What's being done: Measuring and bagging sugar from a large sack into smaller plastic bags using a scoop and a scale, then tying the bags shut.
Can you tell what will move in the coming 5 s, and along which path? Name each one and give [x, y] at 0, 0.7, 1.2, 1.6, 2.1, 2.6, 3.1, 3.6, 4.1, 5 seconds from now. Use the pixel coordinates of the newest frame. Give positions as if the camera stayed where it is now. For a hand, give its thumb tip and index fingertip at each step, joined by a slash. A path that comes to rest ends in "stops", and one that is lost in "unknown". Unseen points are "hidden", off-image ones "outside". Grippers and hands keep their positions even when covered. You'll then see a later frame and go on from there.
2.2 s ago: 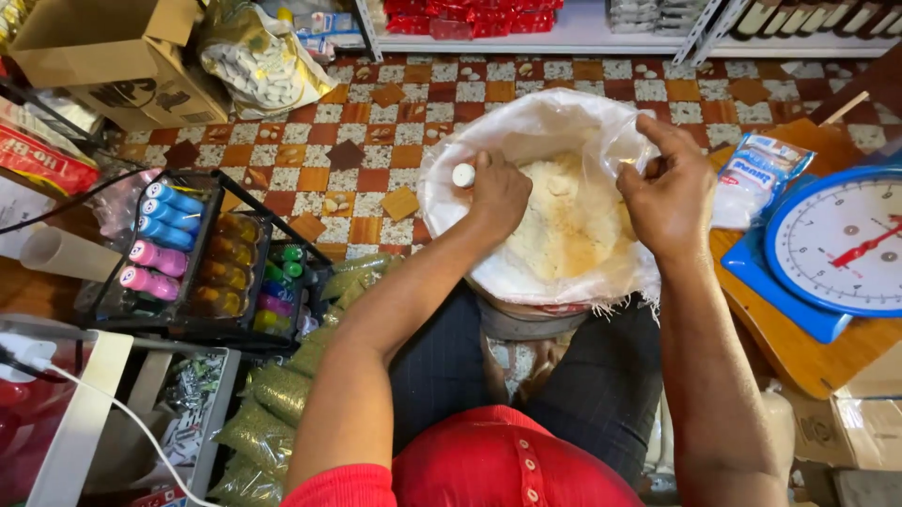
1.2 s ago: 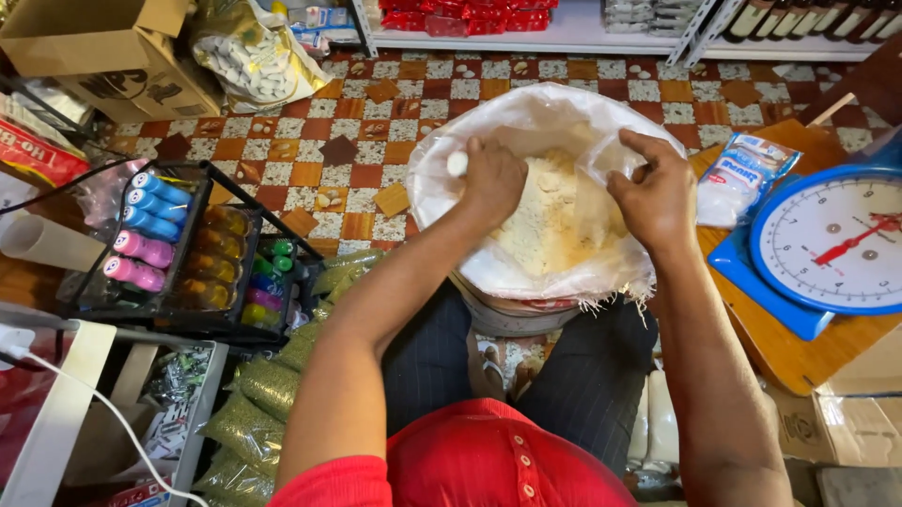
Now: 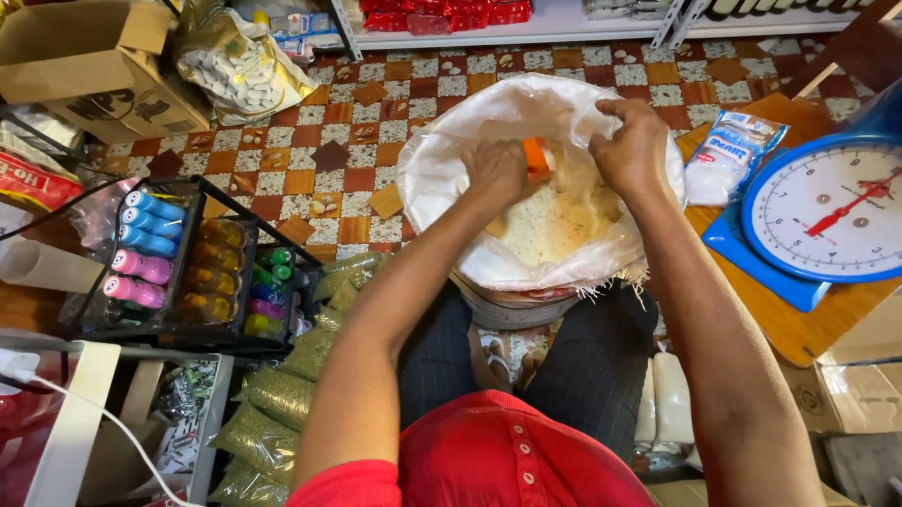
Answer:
orange plastic scoop with white cap: [530, 159] [501, 166] [506, 183] [506, 179] [498, 159] [500, 116] [526, 115] [564, 112] [571, 123] [547, 99]
small clear plastic bag: [584, 138] [576, 150] [583, 152] [595, 141] [589, 151] [575, 166] [576, 168] [572, 181] [573, 187] [568, 188]
left hand: [537, 187]/[518, 166] [499, 170]/[502, 167] [499, 184]/[501, 184] [522, 193]/[486, 189] [482, 165]/[481, 149] [472, 128]/[480, 99] [518, 119]/[516, 92] [586, 66]/[588, 60] [602, 74]/[602, 70] [542, 86]/[545, 59]
right hand: [596, 139]/[595, 109] [594, 155]/[584, 128] [601, 154]/[602, 121] [613, 143]/[616, 120] [606, 153]/[600, 121] [579, 149]/[572, 113] [579, 148]/[572, 113] [580, 149]/[565, 124] [574, 152]/[574, 133] [571, 146]/[569, 117]

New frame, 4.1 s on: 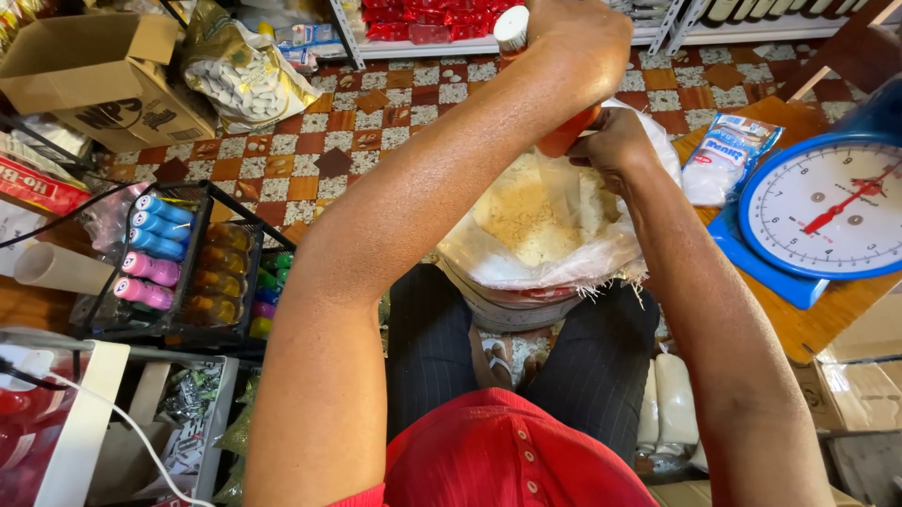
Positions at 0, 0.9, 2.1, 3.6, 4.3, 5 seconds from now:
orange plastic scoop with white cap: [562, 127] [538, 103] [586, 109] [502, 202] [484, 170] [493, 101]
small clear plastic bag: [567, 189] [562, 190] [557, 182] [572, 159] [564, 164] [555, 180]
left hand: [591, 79]/[591, 75] [533, 91]/[535, 65] [575, 113]/[597, 77] [488, 202]/[498, 182] [472, 171]/[477, 163] [481, 102]/[482, 81]
right hand: [567, 154]/[566, 136] [564, 149]/[561, 121] [580, 127]/[581, 107] [604, 111]/[609, 82] [582, 124]/[584, 90] [572, 127]/[568, 95]

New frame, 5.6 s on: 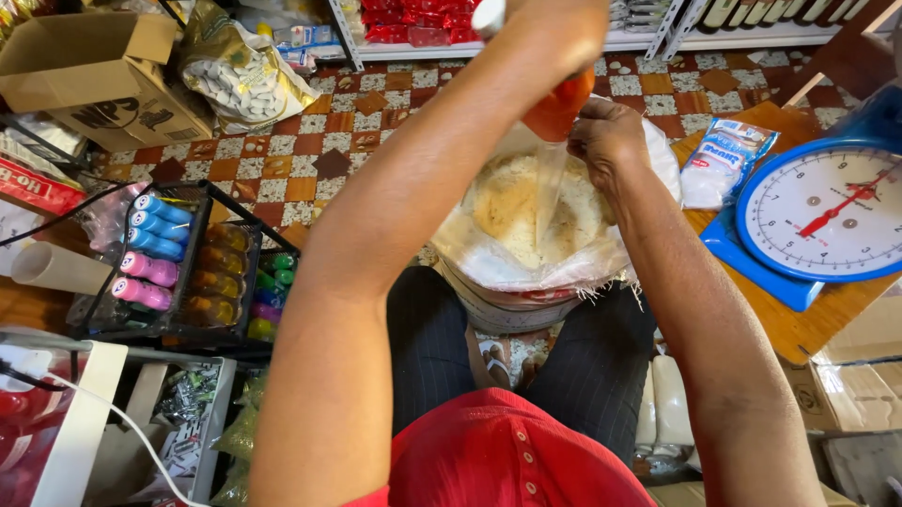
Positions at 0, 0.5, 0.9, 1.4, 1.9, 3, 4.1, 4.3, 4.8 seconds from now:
orange plastic scoop with white cap: [557, 104] [561, 97] [564, 92] [471, 123] [497, 198] [483, 148] [554, 115] [565, 121] [570, 120]
small clear plastic bag: [548, 190] [533, 188] [551, 185] [572, 163] [574, 160] [569, 179] [551, 196] stops
right hand: [572, 136]/[562, 105] [571, 129]/[566, 114] [585, 135]/[575, 94] [597, 118]/[594, 82] [603, 125]/[603, 89] [596, 138]/[598, 100] [578, 148]/[563, 113] [584, 151]/[574, 129] [582, 149]/[573, 124]

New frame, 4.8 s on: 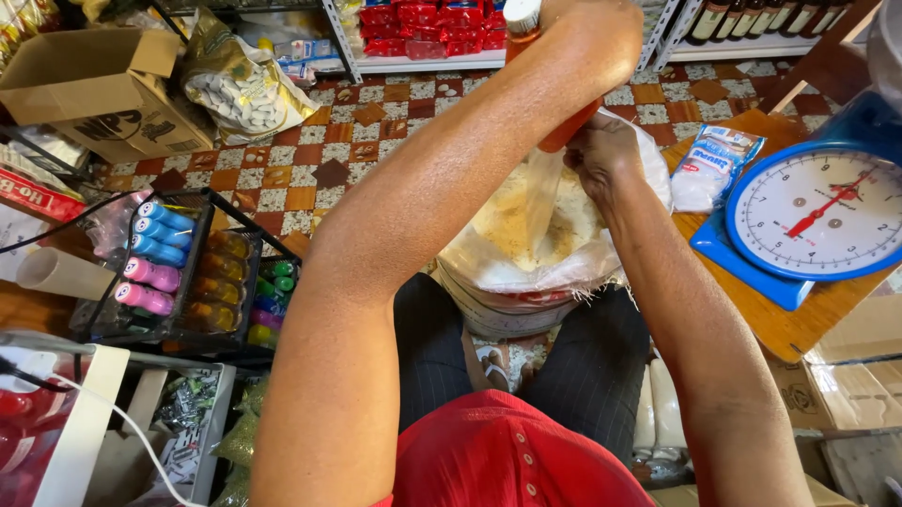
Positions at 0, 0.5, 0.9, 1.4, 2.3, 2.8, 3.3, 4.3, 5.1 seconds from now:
orange plastic scoop with white cap: [564, 124] [518, 97] [474, 121] [510, 173] [506, 195] [487, 151] [509, 106] [561, 127] [546, 96]
small clear plastic bag: [541, 197] [561, 183] [563, 174] [574, 175] [579, 175] [570, 176] [560, 185] [551, 201] [554, 191]
left hand: [601, 70]/[604, 59] [511, 88]/[512, 70] [459, 121]/[465, 102] [500, 188]/[495, 174] [507, 202]/[492, 207] [461, 162]/[469, 140] [485, 114]/[489, 85] [593, 69]/[603, 87] [544, 55]/[550, 65]
right hand: [576, 152]/[567, 128] [583, 142]/[578, 107] [591, 136]/[590, 101] [603, 138]/[603, 101] [604, 137]/[605, 100] [593, 142]/[597, 101] [584, 139]/[582, 105] [582, 154]/[586, 137] [578, 147]/[572, 107]

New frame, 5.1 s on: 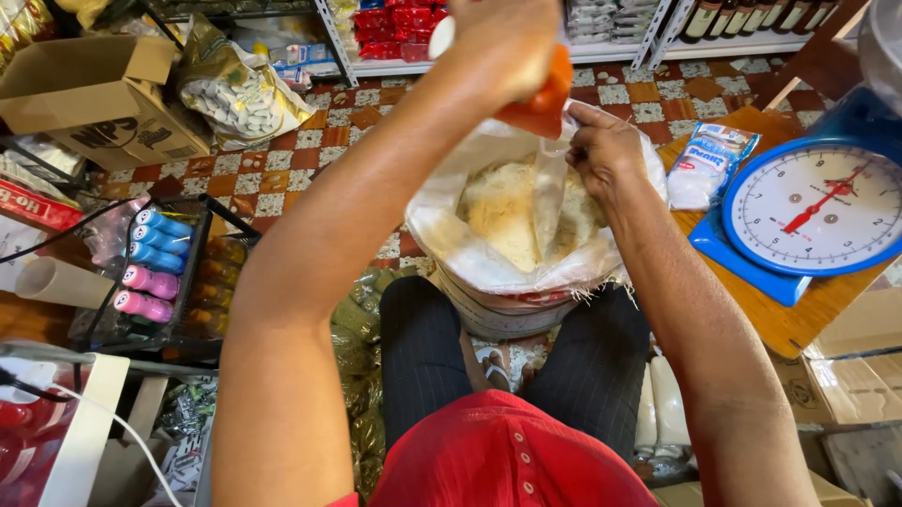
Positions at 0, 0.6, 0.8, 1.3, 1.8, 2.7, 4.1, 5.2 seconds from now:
orange plastic scoop with white cap: [538, 96] [476, 92] [478, 114] [497, 184] [464, 178] [491, 168] [547, 96] [502, 74]
small clear plastic bag: [550, 190] [556, 169] [557, 169] [574, 151] [567, 162] [572, 165] [548, 183] [553, 166]
left hand: [536, 56]/[542, 65] [457, 101]/[459, 76] [458, 124]/[462, 108] [506, 194]/[483, 185] [494, 201]/[490, 198] [467, 170]/[474, 154] [556, 70]/[562, 43] [477, 66]/[472, 44]
right hand: [572, 146]/[566, 106] [588, 127]/[579, 87] [594, 125]/[583, 88] [602, 106]/[597, 65] [589, 123]/[586, 84] [595, 127]/[592, 90] [568, 134]/[558, 101] [560, 111]/[560, 89]

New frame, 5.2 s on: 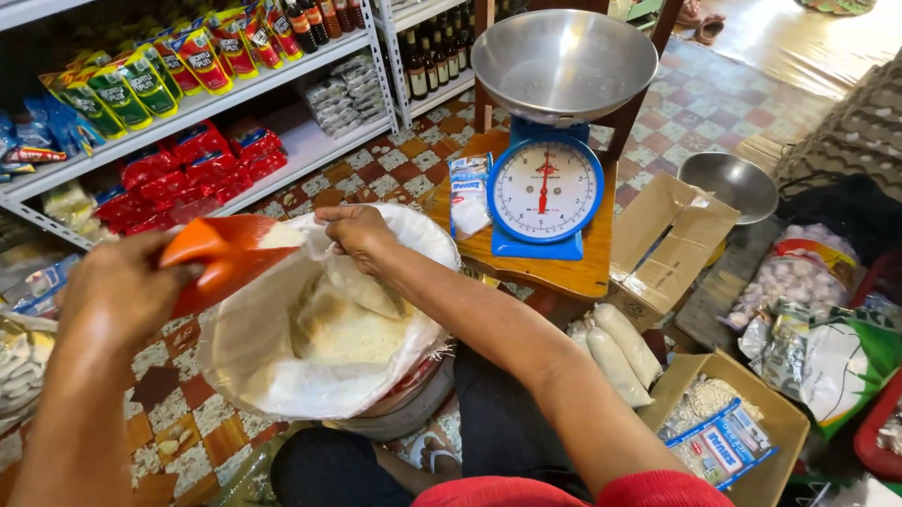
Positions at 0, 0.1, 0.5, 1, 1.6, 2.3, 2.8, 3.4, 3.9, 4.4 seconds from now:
orange plastic scoop with white cap: [225, 259] [210, 263] [249, 311] [306, 329] [312, 328] [312, 331] [326, 343] [332, 342] [312, 346] [312, 346]
small clear plastic bag: [352, 276] [353, 275] [346, 265] [359, 269] [365, 270] [361, 270] [360, 276] [362, 277] [354, 281] [336, 295]
large white sack of sugar: [335, 318] [335, 318] [335, 318] [335, 318] [335, 318] [335, 318] [335, 318] [335, 318] [326, 339] [306, 362]
left hand: [198, 262]/[186, 242] [183, 278]/[156, 252] [223, 323]/[206, 305] [282, 340]/[289, 332] [296, 336]/[299, 334] [295, 341]/[301, 338] [313, 346]/[316, 343] [311, 344]/[318, 341] [283, 306]/[274, 295] [311, 267]/[310, 277]
right hand: [327, 232]/[316, 214] [330, 228]/[317, 209] [328, 221]/[311, 201] [339, 226]/[321, 192] [350, 230]/[331, 199] [348, 233]/[328, 200] [349, 234]/[330, 200] [347, 236]/[330, 202] [350, 251]/[327, 233] [327, 251]/[308, 213]

